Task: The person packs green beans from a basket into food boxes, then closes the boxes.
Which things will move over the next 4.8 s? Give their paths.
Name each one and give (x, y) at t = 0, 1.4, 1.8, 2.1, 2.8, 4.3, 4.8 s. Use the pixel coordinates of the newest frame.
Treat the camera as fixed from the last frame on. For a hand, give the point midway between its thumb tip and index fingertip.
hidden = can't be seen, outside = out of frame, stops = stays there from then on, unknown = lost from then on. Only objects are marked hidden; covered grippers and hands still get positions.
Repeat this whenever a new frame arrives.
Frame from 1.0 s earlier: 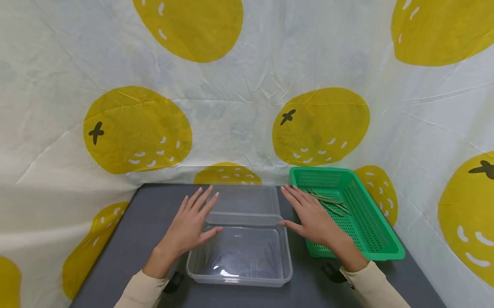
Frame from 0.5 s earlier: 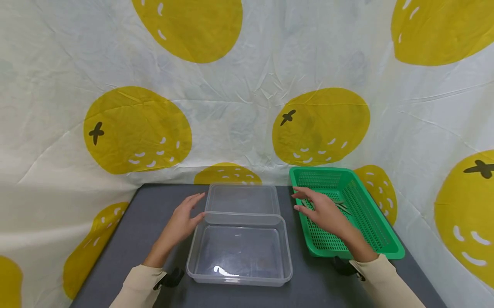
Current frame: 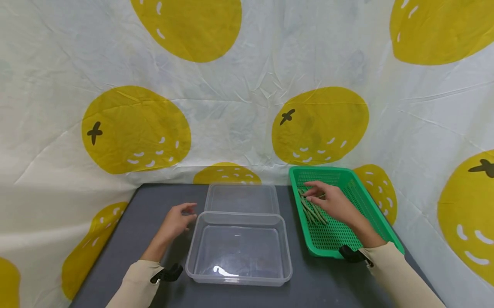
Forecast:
right hand: (312, 193) (321, 197) (322, 198) (323, 197) (326, 202) (329, 197) (326, 194)

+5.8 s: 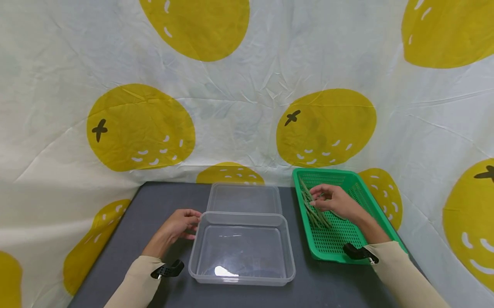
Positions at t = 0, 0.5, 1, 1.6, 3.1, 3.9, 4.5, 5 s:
green bean: (312, 199) (303, 201) (291, 204) (274, 209) (246, 247) stops
right hand: (316, 200) (306, 203) (295, 207) (278, 212) (274, 218) (299, 206) (314, 199) (322, 197)

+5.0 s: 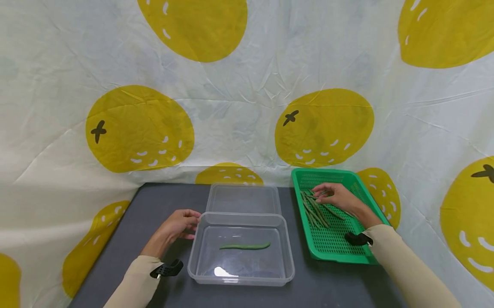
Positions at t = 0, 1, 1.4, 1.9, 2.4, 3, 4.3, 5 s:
green bean: hidden hidden hidden hidden (332, 205) (330, 204) (317, 198) (302, 199)
right hand: (321, 197) (328, 199) (329, 201) (332, 204) (334, 209) (334, 205) (321, 199) (307, 201)

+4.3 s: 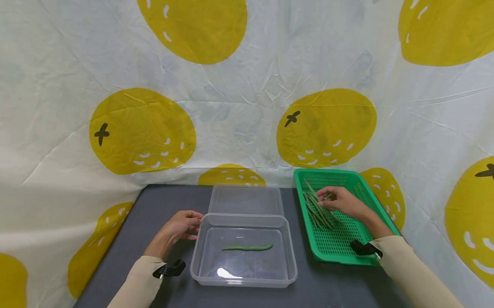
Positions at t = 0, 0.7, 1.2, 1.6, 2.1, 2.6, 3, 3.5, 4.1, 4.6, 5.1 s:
green bean: (319, 199) (304, 200) (292, 203) (283, 210) (270, 217) (262, 225) (259, 229) (254, 254) stops
right hand: (324, 200) (309, 203) (298, 207) (289, 214) (277, 221) (269, 230) (266, 233) (265, 235) (284, 223) (307, 204) (319, 198)

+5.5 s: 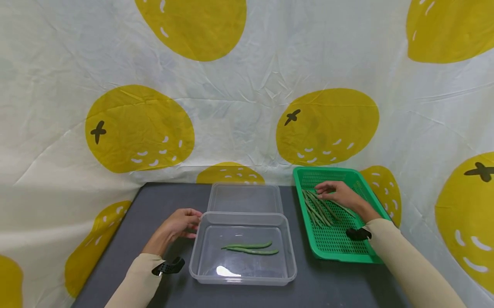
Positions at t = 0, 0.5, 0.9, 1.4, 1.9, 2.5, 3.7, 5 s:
green bean: (337, 203) hidden hidden hidden (337, 205) (335, 202) (315, 201) (276, 219)
right hand: (324, 193) (327, 194) (330, 199) (336, 201) (338, 207) (340, 202) (317, 198) (280, 221)

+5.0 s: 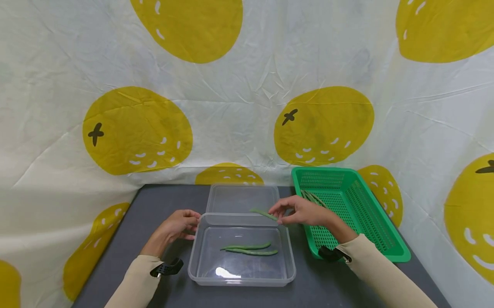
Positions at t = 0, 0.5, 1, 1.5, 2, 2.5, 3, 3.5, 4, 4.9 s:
green bean: (275, 218) (262, 234) (254, 259) stops
green bean: (327, 209) (327, 209) (327, 209) (327, 209) (327, 209) (327, 209) (327, 209) (327, 209) (326, 208) (323, 197)
right hand: (279, 220) (266, 237) (270, 232) (287, 218) (303, 200) (315, 195) (324, 196) (328, 202) (331, 204) (327, 196)

